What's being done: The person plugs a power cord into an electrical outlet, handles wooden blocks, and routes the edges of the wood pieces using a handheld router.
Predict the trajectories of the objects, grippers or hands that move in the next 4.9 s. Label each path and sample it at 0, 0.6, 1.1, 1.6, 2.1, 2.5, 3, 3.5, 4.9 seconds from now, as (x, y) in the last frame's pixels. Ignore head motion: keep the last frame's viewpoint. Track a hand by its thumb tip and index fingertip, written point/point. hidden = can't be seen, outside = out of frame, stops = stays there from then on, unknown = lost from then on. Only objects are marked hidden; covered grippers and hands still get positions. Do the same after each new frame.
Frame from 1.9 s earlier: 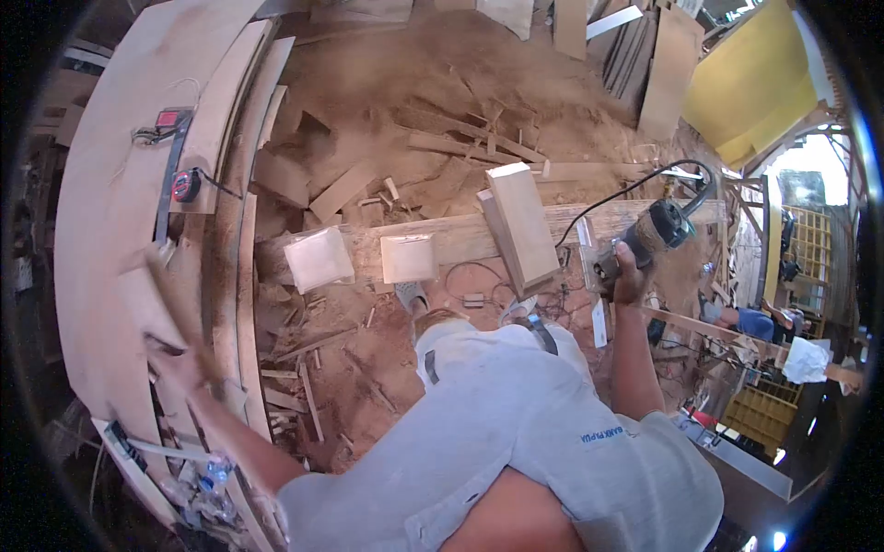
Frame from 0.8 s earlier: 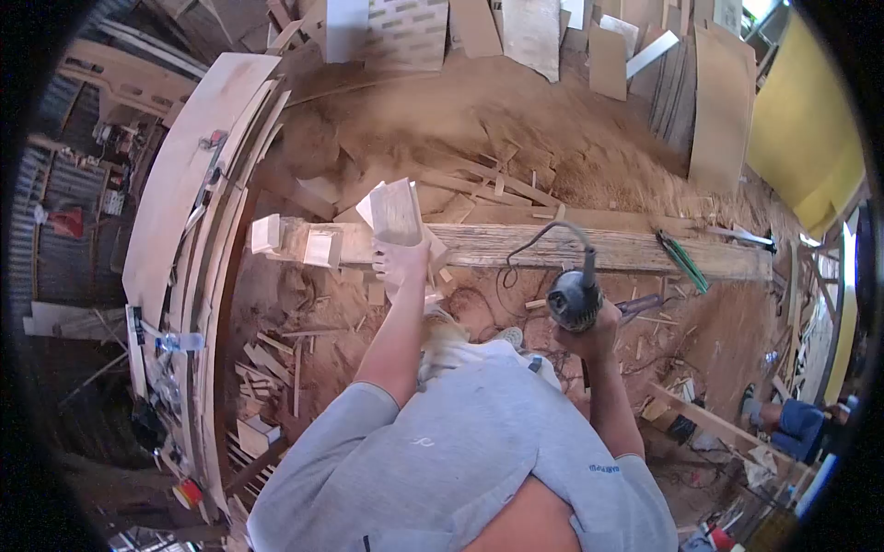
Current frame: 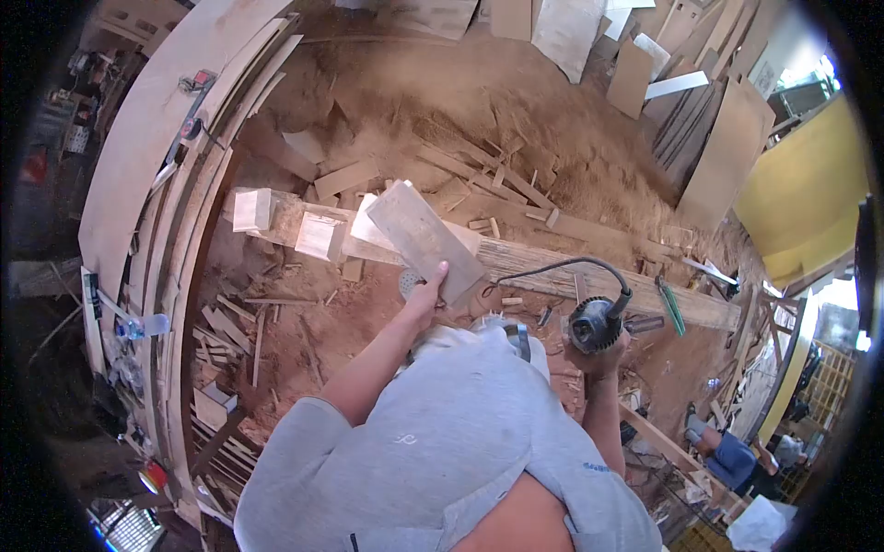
rectangular wooden block: (425, 241) (449, 249) (434, 250) (440, 243) (440, 240) (431, 244) (436, 238) (424, 232) (425, 229)
corded handheld router: (595, 326) (621, 289) (623, 310) (616, 302) (619, 287) (563, 270) (475, 206) (458, 197) (463, 202)
left hand: (446, 265)/(449, 279) (459, 232)/(436, 196) (475, 252)/(460, 228) (485, 246)/(480, 218) (504, 260)/(510, 257) (395, 229)/(363, 232) (407, 229)/(373, 228) stops
right hand: (565, 333)/(584, 314) (605, 298)/(613, 279) (597, 313)/(611, 302) (587, 299)/(610, 285) (616, 269)/(623, 249) (555, 271)/(548, 245) (465, 240)/(458, 209) (442, 236)/(427, 195) (445, 233)/(431, 194)

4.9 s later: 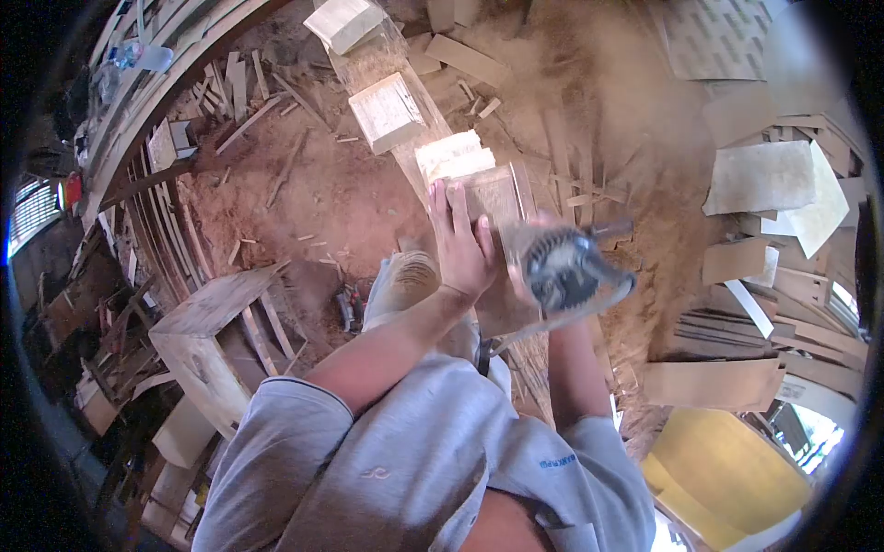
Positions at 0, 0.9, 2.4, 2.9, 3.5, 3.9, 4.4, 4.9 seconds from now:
corded handheld router: (555, 265) (553, 250) (562, 307) (550, 219) (571, 330) (577, 319) (573, 226) (574, 358)
right hand: (508, 267)/(540, 221) (512, 245)/(545, 199) (525, 298)/(553, 258) (501, 238)/(540, 190) (524, 338)/(556, 294) (526, 321)/(559, 284) (513, 250)/(535, 220) (532, 357)/(564, 324)

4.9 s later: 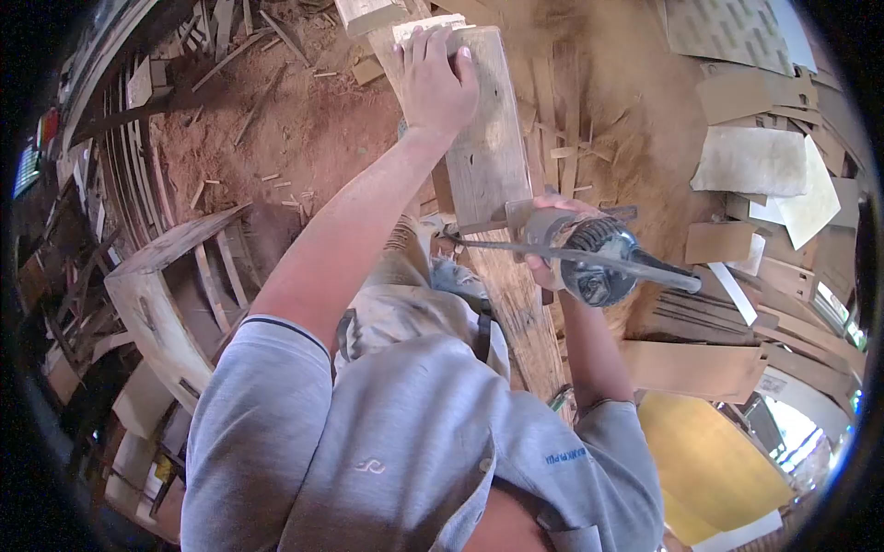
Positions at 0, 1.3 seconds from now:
corded handheld router: (580, 253) (574, 274)
right hand: (522, 252)/(565, 203) (532, 266)/(555, 220)

